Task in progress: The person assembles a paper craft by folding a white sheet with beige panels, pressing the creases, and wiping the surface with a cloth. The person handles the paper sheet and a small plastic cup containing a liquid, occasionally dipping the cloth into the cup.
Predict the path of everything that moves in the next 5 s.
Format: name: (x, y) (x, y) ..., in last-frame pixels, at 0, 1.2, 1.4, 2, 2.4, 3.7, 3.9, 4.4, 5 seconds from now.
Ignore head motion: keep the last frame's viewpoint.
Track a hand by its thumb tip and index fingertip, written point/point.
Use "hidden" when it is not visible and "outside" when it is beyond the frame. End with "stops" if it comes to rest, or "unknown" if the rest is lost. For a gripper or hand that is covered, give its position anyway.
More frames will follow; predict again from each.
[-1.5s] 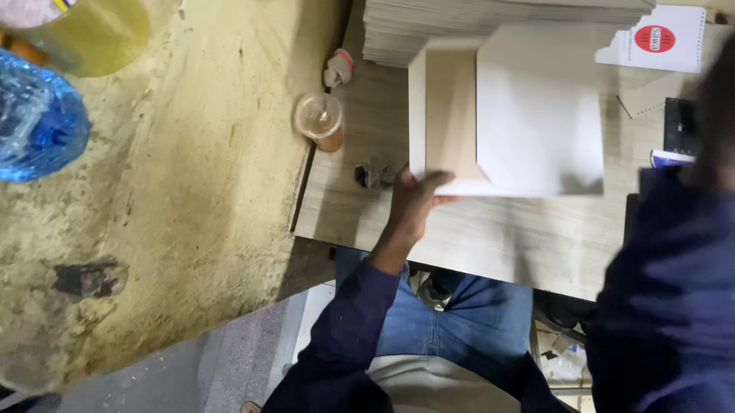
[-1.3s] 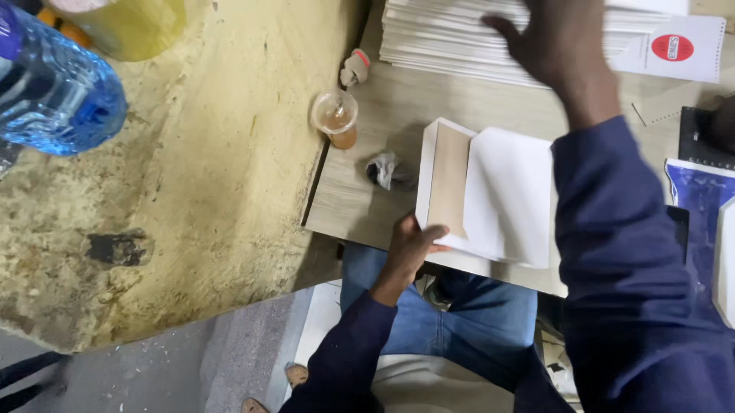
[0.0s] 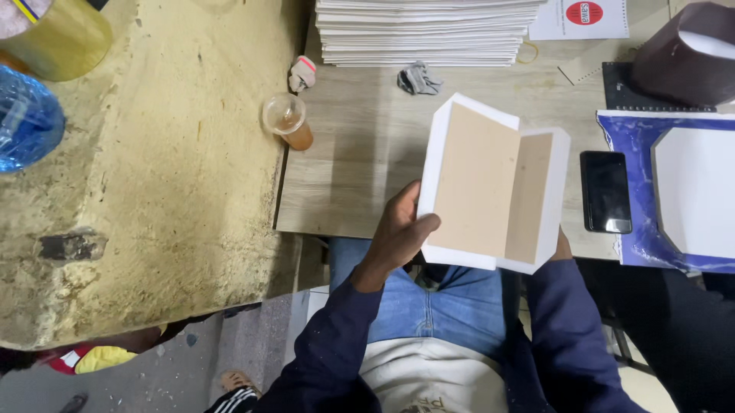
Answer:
white sheet with beige cardboard panels: (505, 189) (455, 200) (457, 199) (458, 190) stops
clear plastic cup with lid and straw: (288, 122) (311, 151) (345, 240) (328, 277) (329, 277) (359, 285) (344, 261) (283, 159) (288, 129)
left hand: (431, 228)/(443, 192) (332, 154)/(289, 130) (363, 242)/(341, 208) (353, 302)/(299, 275) (351, 302)/(298, 276) (372, 292)/(334, 260) (365, 273)/(316, 242) (314, 158)/(258, 143) (314, 139)/(262, 118)
right hand: (562, 169)/(518, 162) (537, 156)/(537, 153) (540, 155)/(540, 151) (542, 148)/(542, 149) (548, 144)/(552, 148) (546, 145)/(549, 149) stops

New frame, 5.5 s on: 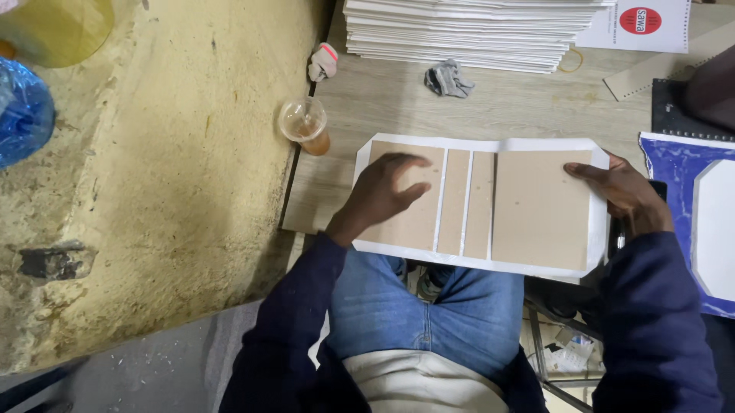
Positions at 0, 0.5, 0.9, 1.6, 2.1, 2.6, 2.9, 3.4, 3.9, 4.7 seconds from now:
white sheet with beige cardboard panels: (478, 204) (468, 211) (463, 197) (459, 196) (459, 196) (454, 198) (459, 194) (458, 196) (453, 196) (462, 199)
crumpled grey cloth: (448, 79) (448, 79) (448, 79) (448, 79) (448, 79) (448, 79) (448, 79) (448, 79) (524, 143) (360, 132)
left hand: (427, 185)/(427, 163) (406, 165)/(390, 142) (402, 151)/(392, 129) (454, 156)/(455, 147) (459, 167)/(457, 134) (438, 159)/(438, 138) (416, 157)/(406, 138) (406, 160)/(400, 130) (397, 157)/(393, 139) (410, 172)/(404, 163)
right hand: (566, 166)/(565, 157) (564, 180)/(564, 165) (556, 150)/(552, 154) (462, 167)/(473, 153) (460, 171)/(467, 162) (465, 162)/(488, 150) (478, 157)/(507, 142) (496, 165)/(515, 162) (526, 162)/(522, 149) (368, 136)/(365, 132)

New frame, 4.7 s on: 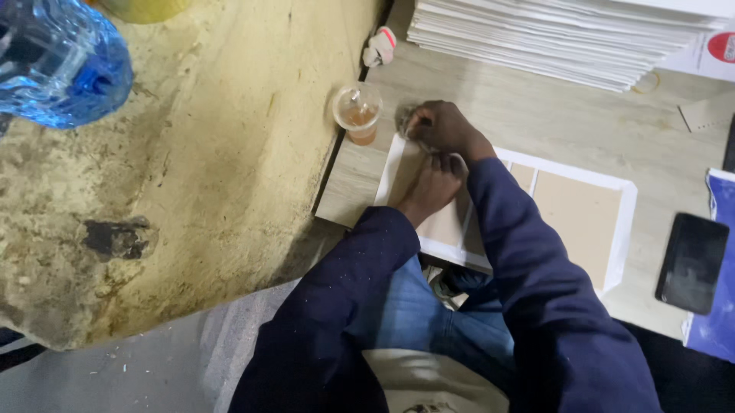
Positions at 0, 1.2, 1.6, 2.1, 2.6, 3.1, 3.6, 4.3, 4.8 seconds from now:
white sheet with beige cardboard panels: (505, 206) (542, 198) (600, 202) (513, 201) (511, 212) (512, 209) (514, 209) (508, 210) (515, 212)
crumpled grey cloth: (409, 120) (504, 74) (504, 74) (504, 74) (504, 74) (504, 74) (504, 74) (496, 74) (521, 141)
left hand: (455, 170)/(450, 159) (469, 273)/(461, 234) (468, 207)/(462, 208) (443, 138)/(442, 138) (496, 179)/(498, 159) (486, 178)/(493, 163) (481, 174)/(477, 145) (466, 158)/(462, 168) (459, 154)/(464, 150)
right hand: (417, 125)/(415, 121) (597, 113)/(596, 103) (710, 104)/(721, 99) (545, 171)/(559, 152) (500, 175)/(504, 167) (515, 188)/(538, 169) (540, 186)/(561, 173) (485, 101)/(481, 92) (510, 163)/(510, 158)

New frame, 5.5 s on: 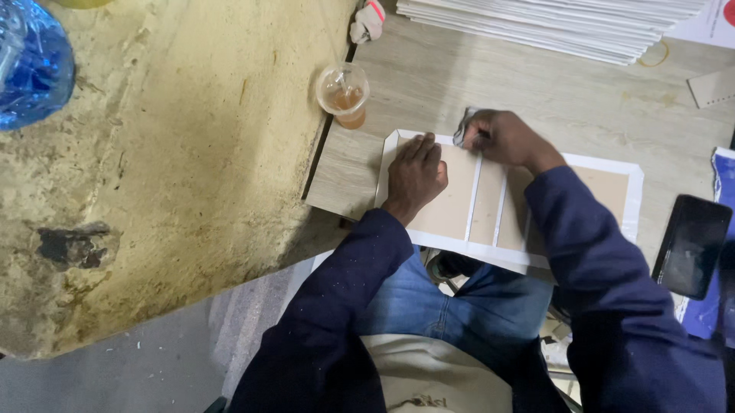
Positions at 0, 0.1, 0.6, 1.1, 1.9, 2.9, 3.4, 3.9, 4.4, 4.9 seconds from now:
white sheet with beige cardboard panels: (505, 201) (507, 199) (509, 200) (475, 258) (475, 215) (465, 233) (469, 231) (461, 228) stops
crumpled grey cloth: (467, 126) (462, 115) (628, 137) (632, 75) (632, 75) (632, 75) (632, 75) (632, 75) (632, 75) (444, 124)
left hand: (436, 155)/(439, 143) (436, 157)/(439, 148) (428, 168)/(440, 161) (366, 236)/(360, 221) (435, 91)/(436, 91) (422, 127)/(427, 126) (432, 123)/(434, 124) (443, 136)/(436, 133) (433, 145)/(437, 123) (436, 140)/(447, 130)
right hand: (471, 145)/(470, 139) (459, 137)/(459, 131) (619, 151)/(626, 137) (499, 213)/(518, 208) (564, 106)/(566, 105) (560, 136)/(555, 137) (564, 132)/(553, 140) (450, 145)/(469, 118) (469, 161)/(496, 138) (458, 113)/(456, 110)

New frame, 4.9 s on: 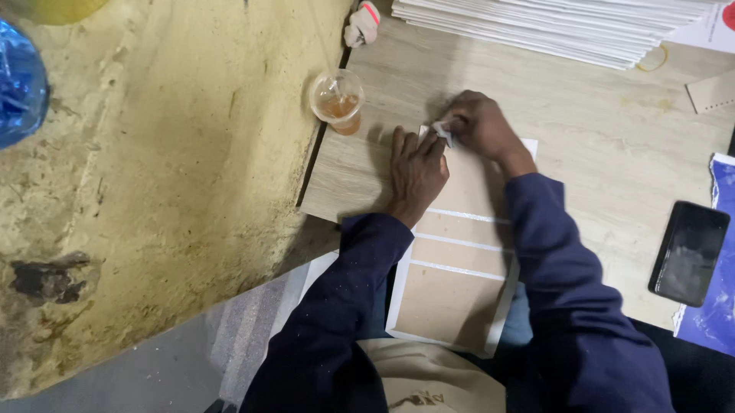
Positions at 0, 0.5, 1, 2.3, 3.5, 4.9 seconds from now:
white sheet with beige cardboard panels: (462, 235) (462, 244) (493, 323) (460, 245) (466, 254) (463, 244)
crumpled grey cloth: (444, 128) (642, 106) stops
left hand: (437, 146)/(447, 136) (426, 139)/(438, 135) (416, 131)/(397, 104) (441, 128)/(442, 122) (431, 149)/(426, 171) (449, 161)/(460, 144)
right hand: (459, 118)/(456, 114) (500, 214)/(473, 203) (563, 346)/(550, 328) (585, 165)/(566, 183) (589, 158)/(575, 178) (472, 167)/(509, 151)

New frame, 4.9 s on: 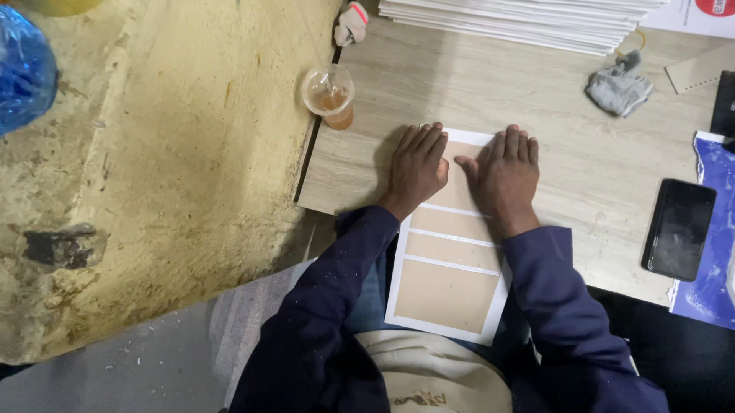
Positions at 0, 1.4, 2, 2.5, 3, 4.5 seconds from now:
white sheet with beige cardboard panels: (457, 232) (457, 234) (455, 219) (506, 159) (501, 150) (498, 165)
crumpled grey cloth: (618, 87) (535, 144) (517, 228) (571, 294) (515, 104) (472, 209)
left hand: (439, 152)/(449, 135) (426, 177)/(428, 176) (441, 213)/(442, 193) (482, 209)/(489, 184) (477, 175)/(438, 121) (459, 167)/(440, 121)
right hand: (461, 157)/(496, 140) (535, 158)/(529, 151) (505, 246)/(505, 248) (584, 305)/(597, 299) (523, 101)/(520, 113) (477, 224)/(477, 223)

